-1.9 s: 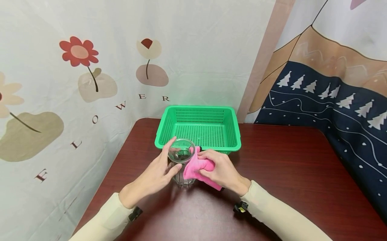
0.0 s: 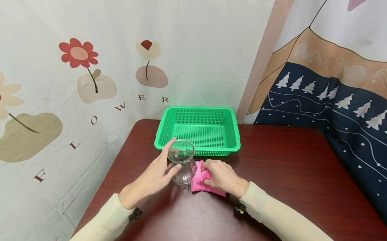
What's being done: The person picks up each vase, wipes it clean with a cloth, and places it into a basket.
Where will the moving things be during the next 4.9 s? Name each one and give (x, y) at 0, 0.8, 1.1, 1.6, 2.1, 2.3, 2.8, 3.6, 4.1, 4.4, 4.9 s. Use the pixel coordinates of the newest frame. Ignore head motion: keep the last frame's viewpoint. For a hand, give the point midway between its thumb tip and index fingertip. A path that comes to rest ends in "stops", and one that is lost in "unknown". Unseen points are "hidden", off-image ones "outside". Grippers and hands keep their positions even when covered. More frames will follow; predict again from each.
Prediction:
pink cloth: (204, 179) (203, 179) (203, 178) (201, 176) (200, 175) (199, 174) (198, 171) (200, 164) (202, 164) (203, 164) (209, 164)
right hand: (198, 179) (198, 176) (198, 176) (196, 172) (194, 170) (193, 169) (192, 166) (194, 160) (195, 161) (197, 161) (203, 160)

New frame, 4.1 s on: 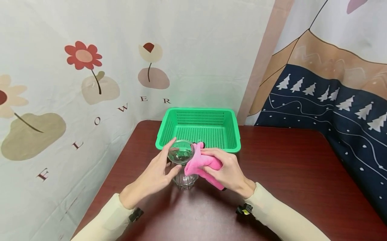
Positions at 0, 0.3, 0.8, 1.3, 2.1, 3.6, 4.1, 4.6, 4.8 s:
pink cloth: (202, 165) (203, 165) (210, 164) (212, 165) (210, 168) (201, 173) (204, 177) (206, 181) (207, 183)
right hand: (196, 161) (198, 161) (203, 160) (207, 161) (203, 164) (194, 168) (196, 173) (202, 182) (201, 182)

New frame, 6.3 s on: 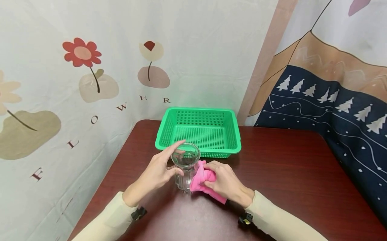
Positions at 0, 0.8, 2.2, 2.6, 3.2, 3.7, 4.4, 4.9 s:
pink cloth: (204, 180) (202, 172) (202, 170) (202, 172) (203, 176) (205, 179) (206, 184) (206, 184)
right hand: (198, 174) (195, 166) (195, 165) (195, 167) (196, 172) (199, 176) (201, 182) (200, 180)

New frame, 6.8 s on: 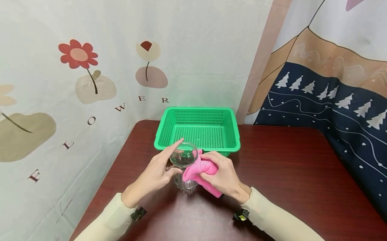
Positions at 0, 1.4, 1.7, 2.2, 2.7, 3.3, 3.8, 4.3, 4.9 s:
pink cloth: (201, 171) (201, 168) (201, 169) (202, 172) (203, 176) (205, 181) (206, 183) stops
right hand: (194, 165) (195, 163) (195, 165) (194, 168) (197, 173) (199, 179) stops

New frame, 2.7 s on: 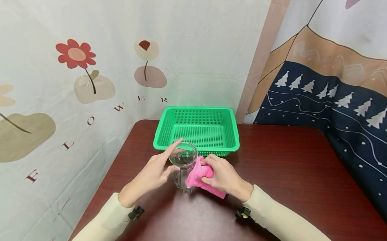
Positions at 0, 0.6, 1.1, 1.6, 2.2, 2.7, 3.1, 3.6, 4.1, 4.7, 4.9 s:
pink cloth: (202, 176) (204, 180) (205, 183) (204, 184) (204, 184) (203, 181) (202, 178) (200, 171) stops
right hand: (196, 173) (198, 179) (199, 180) (200, 181) (199, 180) (197, 177) (196, 173) (193, 165) stops

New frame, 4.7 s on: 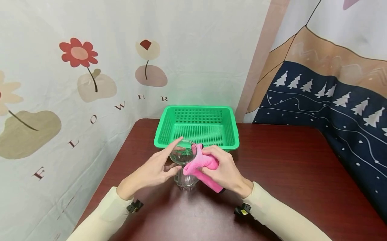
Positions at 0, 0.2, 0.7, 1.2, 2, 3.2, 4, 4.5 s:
pink cloth: (201, 165) (201, 167) (201, 169) (201, 173) (204, 181) (205, 180) (201, 172) (201, 166)
right hand: (194, 162) (194, 163) (193, 164) (194, 170) (199, 178) (199, 175) (195, 167) (194, 160)

